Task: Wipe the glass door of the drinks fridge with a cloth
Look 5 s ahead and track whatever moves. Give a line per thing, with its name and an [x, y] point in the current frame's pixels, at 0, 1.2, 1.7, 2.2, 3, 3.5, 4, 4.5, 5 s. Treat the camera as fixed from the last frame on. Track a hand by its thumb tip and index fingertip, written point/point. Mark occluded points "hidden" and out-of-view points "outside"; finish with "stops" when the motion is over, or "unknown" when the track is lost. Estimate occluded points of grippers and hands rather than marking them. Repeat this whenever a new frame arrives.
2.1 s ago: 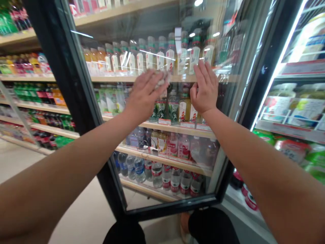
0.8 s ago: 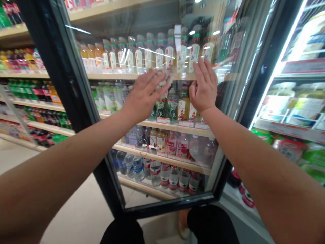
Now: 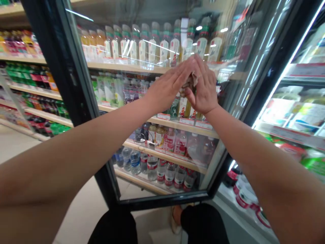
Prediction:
small crumpled whitish patterned cloth: [190, 81] [181, 84] [207, 68] [205, 65] [231, 63] [221, 72] [226, 66] [215, 65] [193, 62]
left hand: [177, 87]/[196, 66] [160, 89]/[156, 60] [156, 95]/[154, 58] [157, 89]/[155, 61] stops
right hand: [187, 87]/[189, 63] [190, 89]/[185, 81] [214, 63]/[204, 64] [206, 67]/[201, 64] [232, 64]/[223, 57] [210, 94]/[205, 75] [222, 83]/[219, 64] [216, 75]/[211, 61] [201, 74]/[190, 60]

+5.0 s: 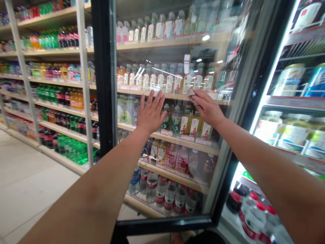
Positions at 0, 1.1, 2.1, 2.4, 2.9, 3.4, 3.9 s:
small crumpled whitish patterned cloth: [192, 95] [196, 79] [197, 89] [210, 87] [215, 92] [203, 97] [195, 92]
right hand: [198, 103]/[190, 94] [195, 91]/[193, 79] [199, 99]/[197, 87] [208, 93]/[208, 82] [211, 97]/[213, 85] [203, 102]/[203, 91] [197, 101]/[193, 89]

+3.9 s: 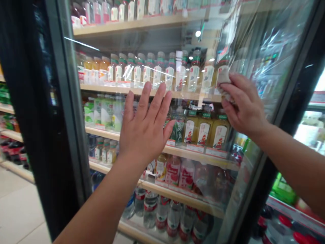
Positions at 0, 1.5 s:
small crumpled whitish patterned cloth: [225, 85] [210, 74]
right hand: [225, 100]/[223, 78] [217, 88]/[209, 76]

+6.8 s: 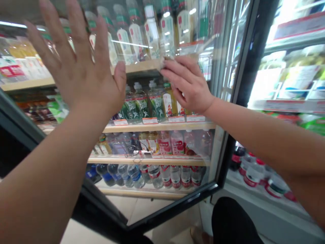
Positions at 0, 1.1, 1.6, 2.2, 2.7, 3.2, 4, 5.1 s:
small crumpled whitish patterned cloth: [165, 64] [186, 69] [171, 88] [172, 73] [160, 63] [154, 46] [151, 88] [154, 104]
right hand: [174, 82]/[160, 69] [195, 87]/[184, 67] [184, 99]/[168, 89] [185, 91]/[169, 76] [169, 84]/[152, 67] [160, 79]/[142, 60] [167, 108]/[148, 99] [163, 118]/[151, 97]

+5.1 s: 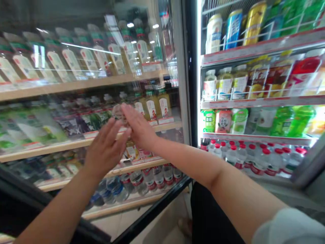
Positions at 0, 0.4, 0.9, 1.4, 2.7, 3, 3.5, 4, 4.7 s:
small crumpled whitish patterned cloth: [120, 115] [125, 121] [105, 119] [39, 120] [18, 128] [60, 133] [23, 116] [5, 115] [22, 109]
left hand: [124, 139]/[129, 129] [124, 136]/[140, 123] [109, 131]/[113, 114] [66, 140]/[68, 116] [71, 143]/[43, 123] [83, 147]/[75, 127] [68, 134]/[51, 112] [59, 132]/[40, 109] [57, 130]/[54, 108]
right hand: [131, 125]/[119, 110] [135, 123]/[130, 105] [146, 125]/[141, 109] stops

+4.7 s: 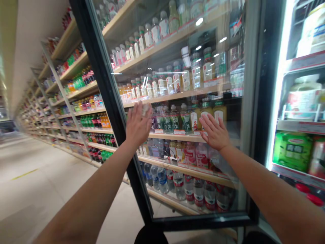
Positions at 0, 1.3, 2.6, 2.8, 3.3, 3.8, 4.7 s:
small crumpled whitish patterned cloth: [145, 110] [143, 117] [136, 111] [158, 129] [159, 127] [150, 116] [164, 126]
left hand: [153, 123]/[154, 111] [152, 129]/[151, 117] [148, 124]/[147, 111] [157, 135]/[160, 123] [158, 134]/[165, 125] [154, 127]/[159, 117] [160, 133]/[167, 127]
right hand: [200, 131]/[200, 118] [200, 132]/[200, 118] [201, 131]/[200, 118] [200, 131]/[200, 118] [200, 131]/[200, 118] [201, 131]/[200, 118] [188, 132]/[183, 118]

